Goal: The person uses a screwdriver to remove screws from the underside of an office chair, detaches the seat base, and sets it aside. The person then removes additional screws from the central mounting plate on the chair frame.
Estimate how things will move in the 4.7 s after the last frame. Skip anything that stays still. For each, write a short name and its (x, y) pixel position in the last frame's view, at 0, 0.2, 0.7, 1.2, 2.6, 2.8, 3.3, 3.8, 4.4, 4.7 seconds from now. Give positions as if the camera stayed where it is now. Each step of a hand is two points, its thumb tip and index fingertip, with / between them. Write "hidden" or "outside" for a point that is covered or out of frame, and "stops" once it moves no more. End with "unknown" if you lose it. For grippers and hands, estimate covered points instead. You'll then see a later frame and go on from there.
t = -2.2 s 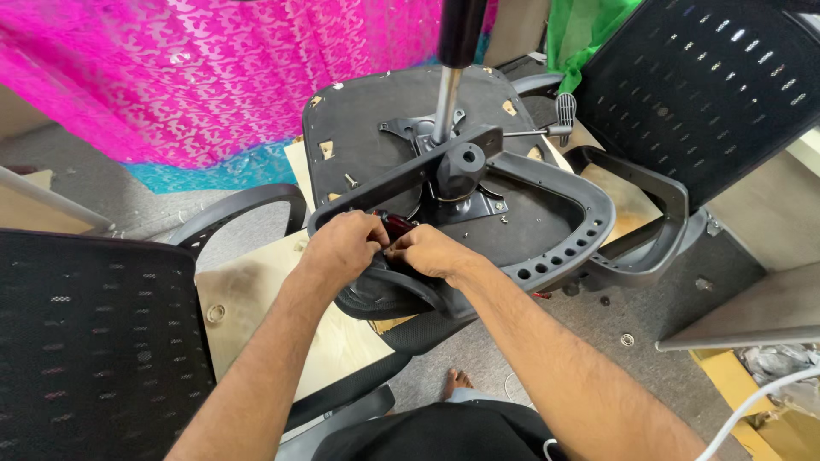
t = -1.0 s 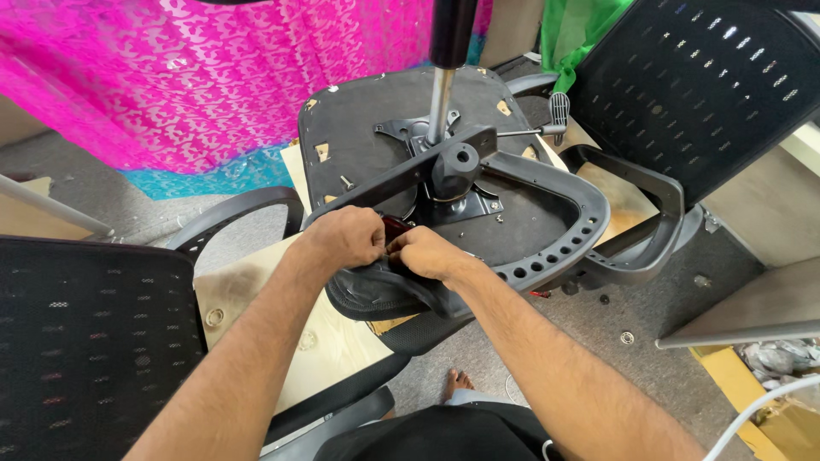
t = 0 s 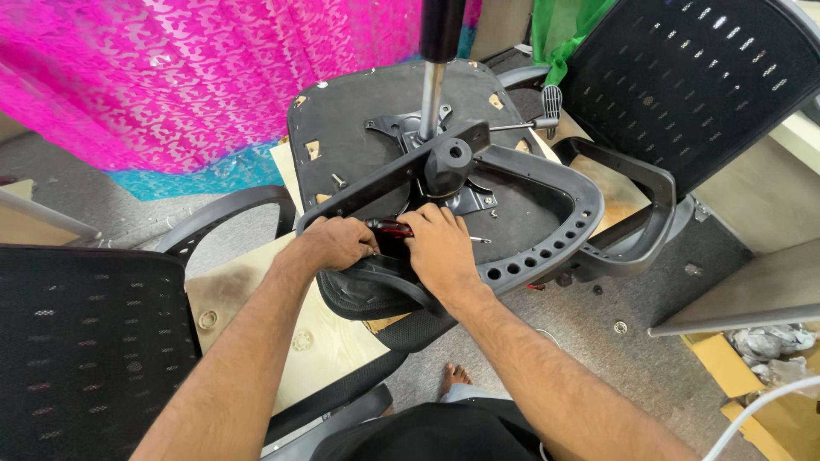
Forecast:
red and black screwdriver: (400, 229) (398, 209) (383, 222) (389, 229) (359, 228) (362, 228) (358, 232) stops
right hand: (407, 241)/(400, 219) (406, 223)/(405, 199) (395, 231)/(388, 179) (395, 229)/(402, 172) (374, 221)/(374, 169) (365, 221)/(373, 178) (377, 219)/(377, 172) (369, 229)/(369, 183) (377, 222)/(366, 179) (378, 220)/(367, 183)

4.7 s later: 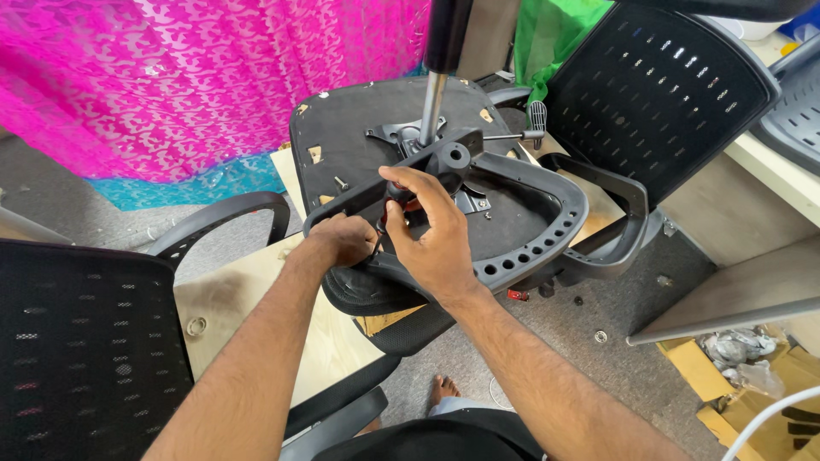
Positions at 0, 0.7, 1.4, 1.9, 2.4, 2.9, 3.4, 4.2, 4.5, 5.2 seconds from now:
red and black screwdriver: (393, 202) (420, 199) (483, 187) (546, 182) (552, 176) (490, 184) (427, 202) (410, 203) (380, 204) (351, 191)
left hand: (363, 249)/(371, 258) (372, 249)/(377, 240) (428, 227)/(427, 218) (459, 222)/(463, 210) (451, 231)/(453, 210) (412, 216)/(412, 213) (335, 227)/(321, 219) (333, 204)/(329, 229) (317, 198)/(324, 222) (321, 200)/(332, 229)
right hand: (391, 208)/(384, 172) (429, 190)/(431, 159) (501, 174)/(514, 147) (561, 169)/(577, 146) (560, 167)/(578, 145) (504, 173)/(519, 149) (442, 185)/(457, 158) (424, 191)/(439, 162) (389, 197)/(404, 165) (349, 193)/(351, 164)

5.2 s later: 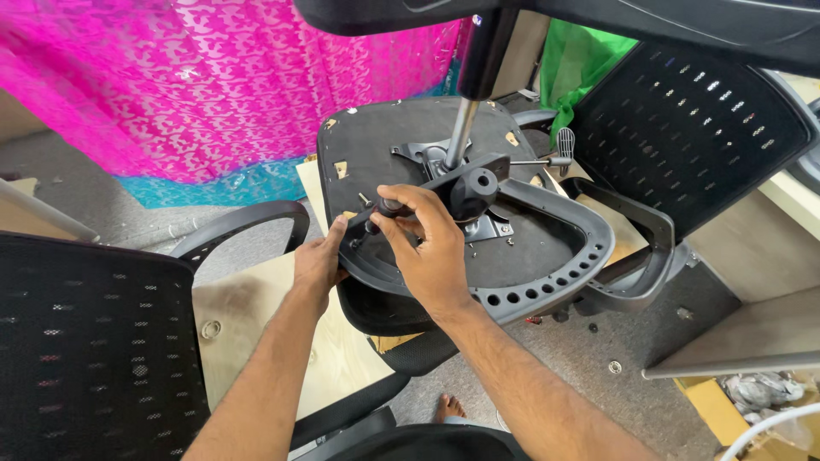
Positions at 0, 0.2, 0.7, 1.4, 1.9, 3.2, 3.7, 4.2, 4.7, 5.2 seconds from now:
red and black screwdriver: (379, 216) (376, 211) (367, 207) (349, 199) (355, 193) (351, 185) (355, 188) (359, 189) (363, 202) (366, 193)
right hand: (377, 219)/(381, 190) (370, 218)/(374, 187) (366, 202)/(361, 168) (333, 210)/(335, 171) (340, 201)/(341, 166) (343, 193)/(338, 149) (347, 194)/(345, 157) (349, 191)/(350, 158) (356, 190)/(358, 163) (345, 200)/(348, 160)

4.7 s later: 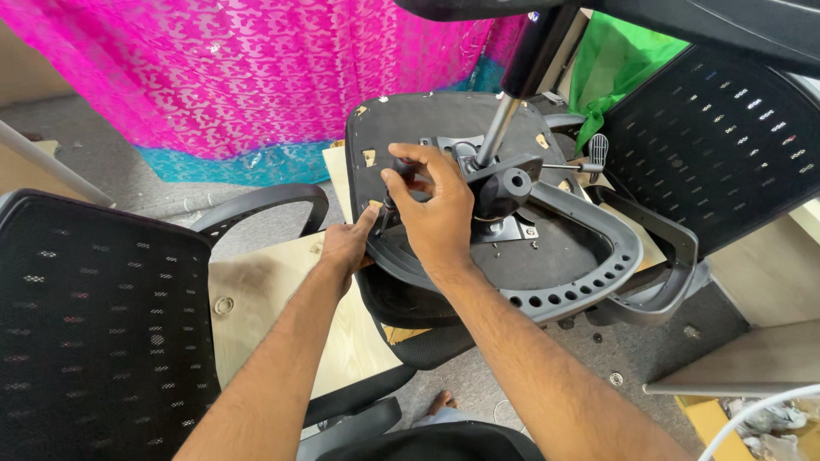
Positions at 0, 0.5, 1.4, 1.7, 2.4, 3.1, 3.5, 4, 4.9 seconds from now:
red and black screwdriver: (395, 186) (398, 177) (396, 182) (397, 179) (392, 178) (396, 170) (399, 169) (389, 170) (391, 164)
right hand: (388, 173)/(394, 146) (377, 182)/(384, 142) (377, 183)/(383, 139) (385, 184)/(387, 134) (375, 188)/(385, 140) (390, 184)/(388, 130) (394, 179)/(393, 131) (385, 184)/(376, 131) (380, 173)/(385, 123)

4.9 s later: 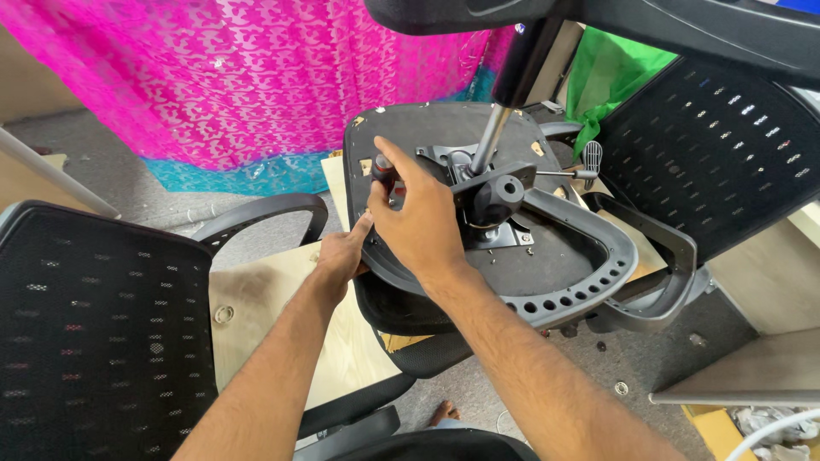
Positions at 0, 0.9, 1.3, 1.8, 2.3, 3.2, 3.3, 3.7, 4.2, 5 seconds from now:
red and black screwdriver: (383, 177) (389, 203) (401, 214) (430, 195) (440, 204) (475, 232) (471, 235) (455, 243) (439, 234) (406, 218)
left hand: (369, 216)/(377, 241) (366, 214)/(373, 242) (365, 214)/(372, 243) (357, 215)/(353, 221) (363, 232)/(365, 239) (361, 239)/(360, 245) (359, 242)/(354, 247) (359, 240)/(363, 238) (354, 237)/(351, 229) (354, 231)/(377, 250)
right hand: (372, 186)/(377, 138) (396, 217)/(390, 211) (414, 218)/(408, 204) (410, 208)/(438, 200) (416, 208)/(439, 212) (481, 206)/(486, 223) (477, 212)/(480, 232) (459, 229)/(461, 235) (431, 235)/(436, 224) (396, 233)/(411, 189)

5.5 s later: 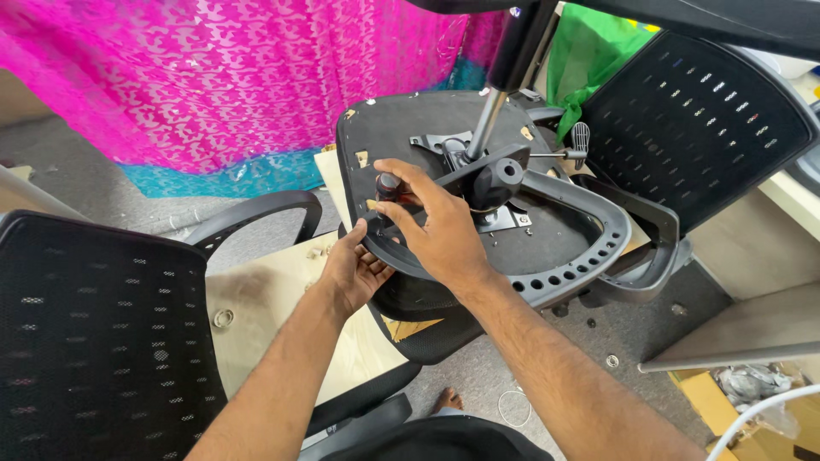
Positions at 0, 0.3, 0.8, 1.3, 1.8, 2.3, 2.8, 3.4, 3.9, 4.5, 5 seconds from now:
red and black screwdriver: (386, 190) (368, 186) (333, 188) (336, 216) (318, 227) (326, 236) (350, 242) (420, 237) (565, 202) (587, 196) (589, 195)
small dark screw: hidden hidden hidden hidden hidden hidden hidden hidden (495, 232) (485, 231) (476, 230)
left hand: (360, 218)/(383, 233) (359, 215)/(383, 232) (357, 218)/(384, 229) (356, 215)/(385, 227) (371, 221)/(386, 216) (356, 235)/(369, 234) (347, 228)/(362, 228) (419, 230)/(425, 211) (487, 236)/(487, 227) (491, 225)/(486, 220) (478, 211)/(473, 211)
right hand: (381, 206)/(381, 161) (360, 205)/(359, 157) (332, 206)/(311, 169) (327, 227)/(305, 201) (318, 252)/(298, 227) (337, 260)/(311, 245) (357, 268)/(336, 253) (427, 258)/(412, 243) (561, 210)/(577, 181) (607, 192)/(624, 173) (621, 188)/(638, 175)

